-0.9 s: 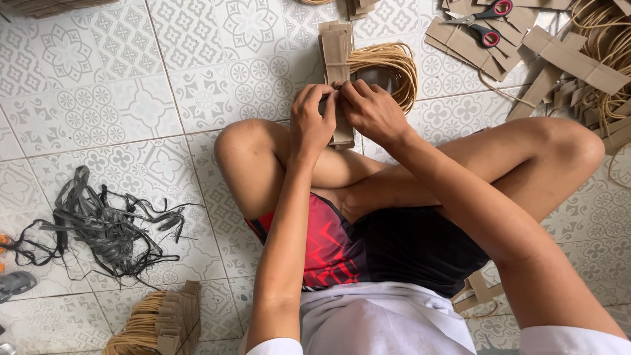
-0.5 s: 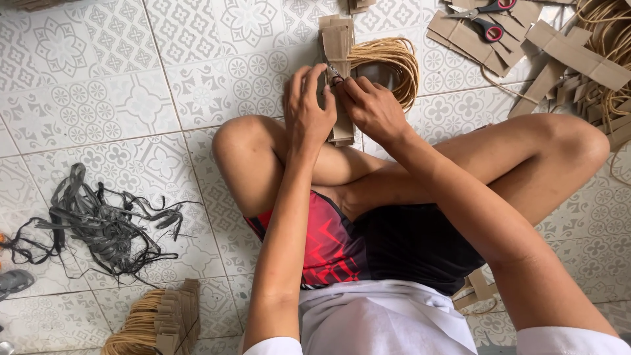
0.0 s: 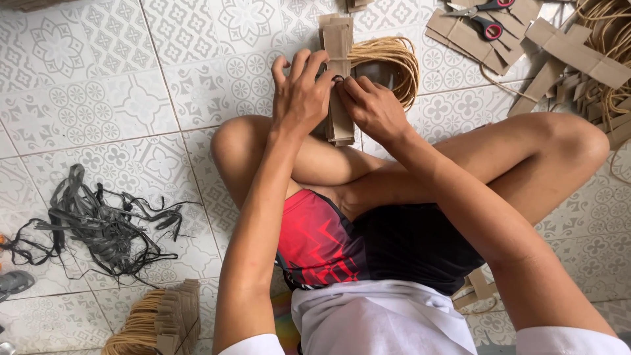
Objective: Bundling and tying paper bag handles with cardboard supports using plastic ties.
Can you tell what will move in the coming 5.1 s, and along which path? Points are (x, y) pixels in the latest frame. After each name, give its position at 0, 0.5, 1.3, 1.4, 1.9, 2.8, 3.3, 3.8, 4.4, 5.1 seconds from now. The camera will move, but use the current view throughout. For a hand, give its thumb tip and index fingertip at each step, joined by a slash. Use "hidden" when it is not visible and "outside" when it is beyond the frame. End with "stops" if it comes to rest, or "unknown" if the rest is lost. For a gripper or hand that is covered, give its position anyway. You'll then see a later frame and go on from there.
left hand: (328, 80)/(328, 77) (328, 77)/(326, 77) (328, 87)/(325, 87) (331, 90)/(326, 90) (322, 84)/(332, 91) (330, 89)/(330, 86) (323, 91)/(322, 83) (327, 85)/(322, 74) (328, 84)/(323, 85) (321, 92)/(321, 91)
right hand: (348, 97)/(341, 82) (349, 98)/(342, 84) (346, 98)/(342, 89) (344, 94)/(343, 94) (340, 91)/(343, 95) (347, 96)/(340, 84) (348, 97)/(339, 82) (353, 96)/(340, 83) (353, 93)/(343, 92) (373, 90)/(366, 88)

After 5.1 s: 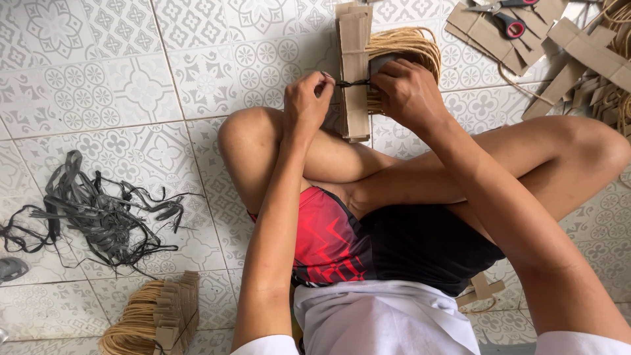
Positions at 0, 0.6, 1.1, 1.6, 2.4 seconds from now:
bundle of paper handles with cardboard supports: (377, 65) (376, 71) (375, 65) (387, 68) (318, 76)
black plastic tie: (352, 83) (353, 88) (353, 80) (360, 81) (306, 100)
left hand: (329, 84)/(329, 83) (324, 89)/(321, 93) (328, 94)/(318, 70) (378, 40)/outside (287, 69)/(277, 58)
right hand: (383, 84)/(376, 81) (382, 87)/(388, 90) (396, 83)/(391, 73) (395, 125)/(396, 120) (351, 106)/(368, 78)

